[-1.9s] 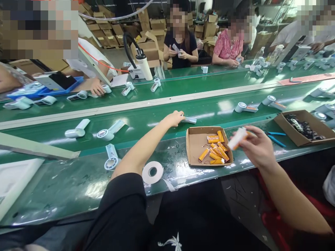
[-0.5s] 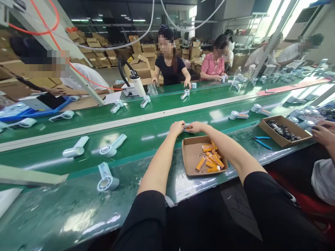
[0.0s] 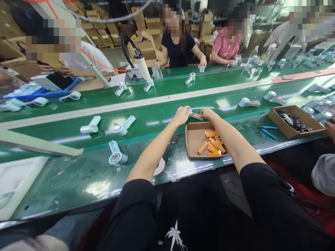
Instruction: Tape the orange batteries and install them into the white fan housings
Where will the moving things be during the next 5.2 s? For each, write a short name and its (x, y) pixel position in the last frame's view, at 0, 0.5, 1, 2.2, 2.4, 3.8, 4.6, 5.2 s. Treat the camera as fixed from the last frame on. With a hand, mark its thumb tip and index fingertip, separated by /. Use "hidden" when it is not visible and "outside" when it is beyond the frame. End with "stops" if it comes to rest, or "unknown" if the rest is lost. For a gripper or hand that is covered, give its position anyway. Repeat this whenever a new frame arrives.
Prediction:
white tape roll: (160, 167) (153, 163) (163, 159) (183, 168) (184, 170) (189, 161) (197, 189) (166, 164)
white fan housing: (193, 114) (215, 107) stops
orange battery: (196, 116) (220, 109) stops
orange battery: (202, 148) (202, 148) (202, 148) (198, 158) (199, 160) (208, 149) (210, 151) (191, 173)
left hand: (188, 112)/(191, 109) (151, 175)/(154, 166) (164, 171)/(165, 165) (179, 177)/(187, 173) (179, 177)/(187, 174) (187, 171)/(193, 162) (191, 196)/(199, 195) (177, 168)/(178, 160)
right hand: (197, 117)/(200, 116) (206, 152)/(204, 152) (199, 206)/(201, 201) (194, 161)/(194, 153) (195, 163)/(198, 155) (204, 150)/(209, 137) (206, 152)/(209, 143) (191, 179)/(203, 179)

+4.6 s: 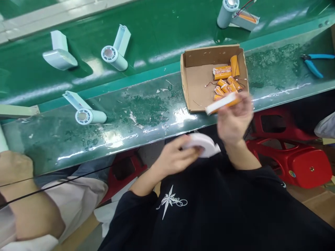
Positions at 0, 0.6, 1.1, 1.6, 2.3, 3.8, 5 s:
white tape roll: (200, 144) (161, 122) (162, 123) (162, 123) (162, 123) (157, 103) (179, 109)
white fan housing: (116, 50) (116, 50) (139, 41) (148, 41) (160, 42) (207, 23) (207, 23)
orange battery: (224, 104) (194, 134) (213, 134) (151, 5) (165, 31) (220, 23) (220, 23)
left hand: (194, 152)/(203, 153) (175, 128)/(176, 117) (144, 51)/(139, 45) unknown
right hand: (220, 106)/(224, 89) (195, 141)/(209, 137) (211, 140)/(215, 126) (159, 23)/(151, 5) (171, 43)/(166, 34) (187, 150)/(191, 152) (218, 58)/(214, 58)

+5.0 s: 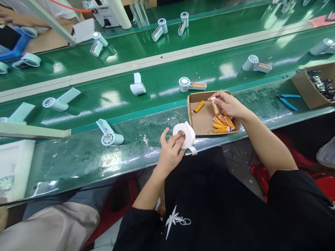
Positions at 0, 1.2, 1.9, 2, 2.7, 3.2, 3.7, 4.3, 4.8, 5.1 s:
white tape roll: (184, 135) (188, 140) (190, 138) (195, 148) (166, 143) stops
white fan housing: (138, 85) (138, 85) (138, 85) (138, 85) (138, 85) (138, 85) (138, 85) (174, 74) (191, 87) (192, 88)
orange battery: (215, 107) (203, 135) (217, 134) (217, 133) (193, 160) (196, 159) (199, 165) (229, 165) (204, 76) (199, 81)
left hand: (183, 145)/(187, 139) (182, 146)/(192, 141) (189, 148)/(198, 140) (195, 156)/(203, 151) (192, 165)/(195, 160) (191, 157)/(192, 157) (195, 163)/(202, 161) (175, 77)/(173, 78) (188, 91)/(189, 91) (191, 86)/(193, 86)
right hand: (211, 99)/(209, 98) (202, 146)/(199, 128) (215, 136)/(218, 125) (217, 136)/(221, 125) (194, 165)/(188, 160) (196, 165)/(189, 157) (196, 173)/(192, 171) (228, 169)/(222, 154) (202, 84)/(201, 70) (200, 88)/(196, 81)

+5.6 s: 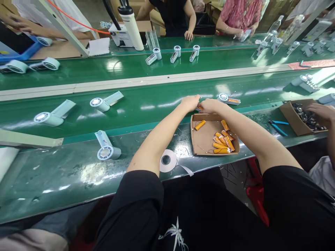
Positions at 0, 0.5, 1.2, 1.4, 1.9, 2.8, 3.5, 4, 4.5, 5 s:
white tape roll: (167, 160) (167, 161) (160, 159) (171, 158) (184, 162) (192, 155) (166, 162) stops
white fan housing: (198, 107) (214, 106) stops
white fan housing: (106, 148) (106, 148) (106, 148) (106, 148) (106, 148) (106, 148) (102, 148) (176, 105) (179, 103) (182, 104)
orange battery: (211, 103) (222, 104) stops
orange battery: (200, 125) (200, 125) (200, 125) (199, 126) (206, 143) (207, 150) (221, 131) (233, 115) (187, 98) (190, 102)
left hand: (197, 103)/(198, 100) (168, 164)/(169, 156) (159, 169)/(162, 163) (169, 170)/(172, 164) (175, 170)/(187, 164) (190, 166)/(198, 159) (137, 151)/(125, 144) (170, 112)/(174, 109) (178, 100)/(179, 100) (182, 97)/(184, 98)
right hand: (201, 112)/(198, 109) (238, 161)/(240, 169) (196, 186)/(196, 186) (203, 131)/(195, 125) (202, 149)/(200, 142) (204, 153)/(203, 145) unknown

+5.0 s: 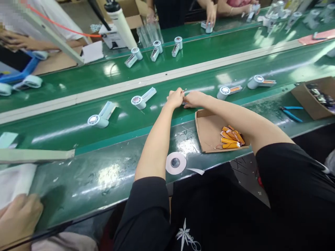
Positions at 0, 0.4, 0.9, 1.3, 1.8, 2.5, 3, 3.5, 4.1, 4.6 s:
white tape roll: (175, 163) (175, 163) (171, 153) (166, 164) (190, 160) (202, 162) (205, 161) (213, 157) (240, 200) (173, 153)
white fan housing: (184, 100) (232, 90) stops
white fan housing: (143, 100) (143, 100) (143, 100) (143, 100) (143, 100) (143, 100) (143, 100) (143, 100) (143, 100) (177, 88)
orange battery: (214, 92) (241, 92) stops
orange battery: hidden hidden (236, 123) (232, 120) (234, 120) (237, 164) (230, 168) (246, 154) (277, 144) (275, 148)
left hand: (183, 92)/(185, 93) (176, 151)/(181, 141) (171, 164)/(173, 162) (171, 171)/(173, 171) (189, 168)/(193, 168) (194, 169)/(205, 167) (197, 172)/(212, 168) (210, 169)/(221, 163) (225, 192)/(233, 189) (181, 100)/(176, 91)
right hand: (187, 106)/(184, 101) (232, 118)/(226, 115) (202, 196)/(210, 196) (222, 130)/(220, 127) (233, 111)/(226, 104) (228, 163)/(219, 144) (223, 164)/(214, 152) (242, 154)/(240, 137) (272, 147)/(280, 128) (270, 150)/(281, 135)

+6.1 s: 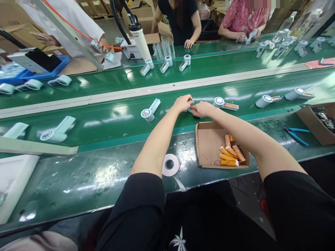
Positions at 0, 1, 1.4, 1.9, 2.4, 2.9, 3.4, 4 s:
white tape roll: (170, 165) (172, 173) (166, 173) (187, 175) (197, 179) (195, 178) (212, 203) (173, 167)
white fan housing: (191, 107) (211, 116) stops
white fan housing: (150, 112) (150, 112) (150, 112) (150, 112) (150, 112) (150, 112) (150, 112) (177, 112)
orange battery: (229, 163) (229, 163) (229, 163) (229, 162) (216, 170) (212, 181) (231, 165) (255, 169)
left hand: (190, 103)/(192, 103) (172, 183)/(173, 179) (171, 181)/(171, 179) (185, 186)/(191, 183) (191, 190)/(201, 188) (189, 190)/(201, 185) (214, 217)/(217, 207) (179, 121)/(176, 113)
right hand: (193, 114)/(191, 111) (186, 205)/(188, 200) (216, 164)/(217, 161) (215, 155)/(219, 151) (218, 177)/(221, 167) (213, 190)/(207, 170) (234, 163)/(235, 146) (254, 174)/(265, 167)

